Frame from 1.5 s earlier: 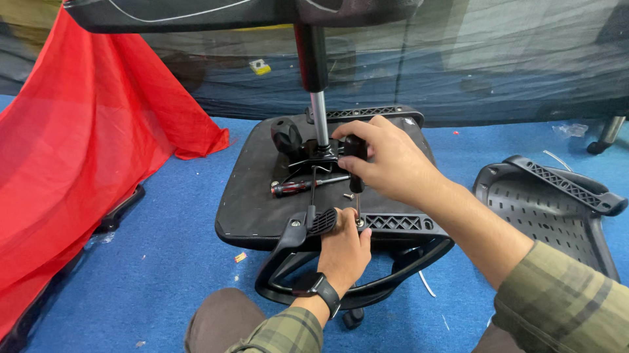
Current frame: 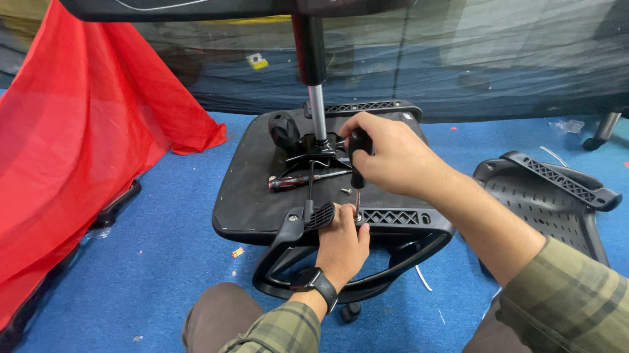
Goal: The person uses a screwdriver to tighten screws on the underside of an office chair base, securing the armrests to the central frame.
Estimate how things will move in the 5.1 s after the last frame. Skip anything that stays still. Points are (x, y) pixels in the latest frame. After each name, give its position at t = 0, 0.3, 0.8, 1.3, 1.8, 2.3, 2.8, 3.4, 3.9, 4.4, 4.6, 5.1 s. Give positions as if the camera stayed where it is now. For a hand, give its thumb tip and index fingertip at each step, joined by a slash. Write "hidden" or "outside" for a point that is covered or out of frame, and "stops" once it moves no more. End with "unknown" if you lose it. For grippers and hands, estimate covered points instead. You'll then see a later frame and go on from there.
right hand: (353, 153)/(342, 132) (335, 163)/(340, 141) (342, 156)/(339, 142) (337, 151)/(338, 139) (335, 155)/(338, 145) (337, 157)/(338, 147) (341, 161)/(340, 137) (348, 151)/(343, 121) (354, 155)/(338, 132) (349, 159)/(348, 133) (346, 157)/(351, 139) (327, 166)/(330, 148)

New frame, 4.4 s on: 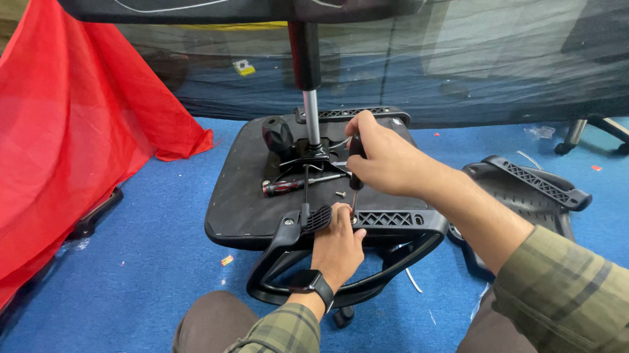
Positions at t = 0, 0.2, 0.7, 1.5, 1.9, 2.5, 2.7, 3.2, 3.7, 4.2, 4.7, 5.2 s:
right hand: (350, 160)/(349, 135) (346, 159)/(351, 141) (328, 167)/(331, 150) (347, 160)/(341, 139) (349, 157)/(347, 135) (340, 167)/(332, 141) (338, 162)/(332, 139) (345, 167)/(343, 135) (346, 169)/(337, 154) (344, 168)/(332, 149) (346, 165)/(339, 145) (340, 167)/(337, 147)

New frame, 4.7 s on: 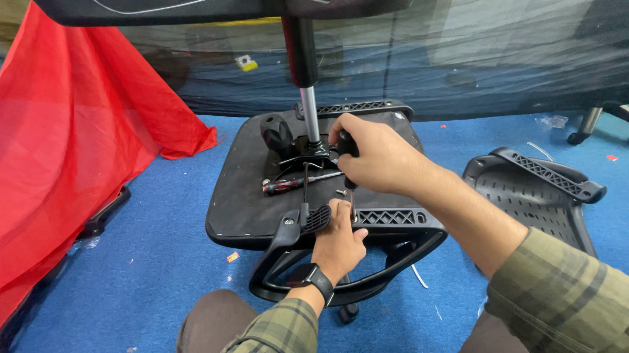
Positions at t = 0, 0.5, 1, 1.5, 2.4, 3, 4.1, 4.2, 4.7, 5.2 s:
right hand: (342, 161)/(334, 142) (335, 164)/(332, 143) (333, 162)/(330, 140) (338, 161)/(326, 135) (345, 167)/(343, 138) (336, 159)/(333, 138) (341, 153)/(327, 138) (332, 158)/(325, 140) stops

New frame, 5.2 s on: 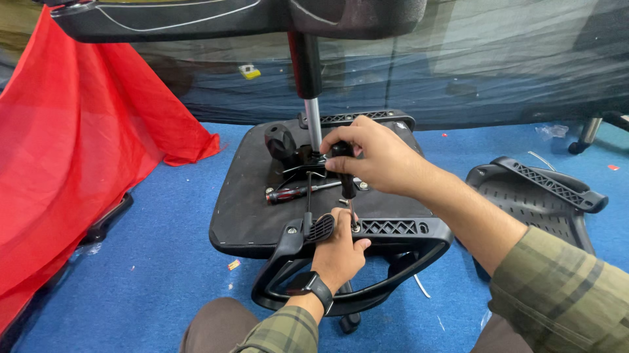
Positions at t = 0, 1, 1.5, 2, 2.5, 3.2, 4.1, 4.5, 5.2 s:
right hand: (332, 169)/(329, 151) (347, 169)/(338, 144) (345, 171)/(337, 151) (346, 172)/(334, 152) (347, 172)/(332, 151) (326, 175)/(329, 163) (323, 176)/(327, 156) (339, 163)/(335, 149) (325, 172)/(325, 160)

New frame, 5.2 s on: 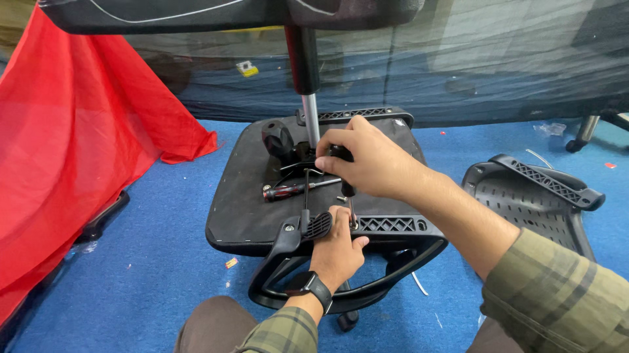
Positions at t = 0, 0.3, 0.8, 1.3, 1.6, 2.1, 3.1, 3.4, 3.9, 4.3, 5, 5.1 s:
right hand: (323, 168)/(323, 156) (337, 166)/(323, 157) (342, 168)/(324, 149) (340, 167)/(329, 152) (341, 170)/(326, 145) (339, 168)/(323, 140) (337, 167)/(325, 148) (347, 163)/(326, 145) (350, 162)/(331, 143) (340, 161)/(328, 143) (334, 165)/(328, 146) (332, 165)/(328, 150)

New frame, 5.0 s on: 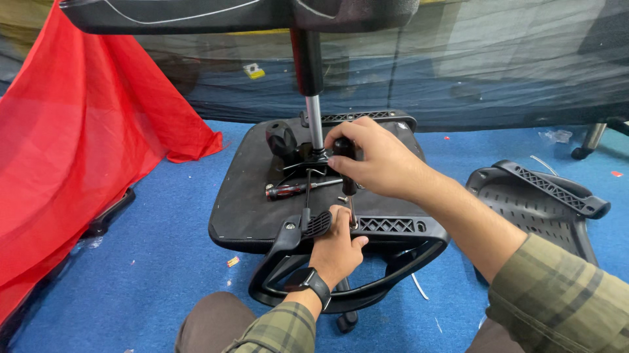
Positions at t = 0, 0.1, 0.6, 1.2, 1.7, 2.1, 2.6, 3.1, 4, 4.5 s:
black-handled screwdriver: (348, 180) (349, 180) (350, 180) (352, 178) (352, 182) (351, 183) (350, 184) (355, 180) (351, 178) (384, 171)
right hand: (337, 165)/(331, 147) (334, 166)/(331, 151) (336, 167)/(332, 152) (347, 157)/(334, 135) (349, 163)/(338, 153) (347, 175)/(337, 147) (350, 173)/(339, 155) (351, 167)/(330, 146) (343, 171)/(338, 138) (379, 152)/(391, 128)

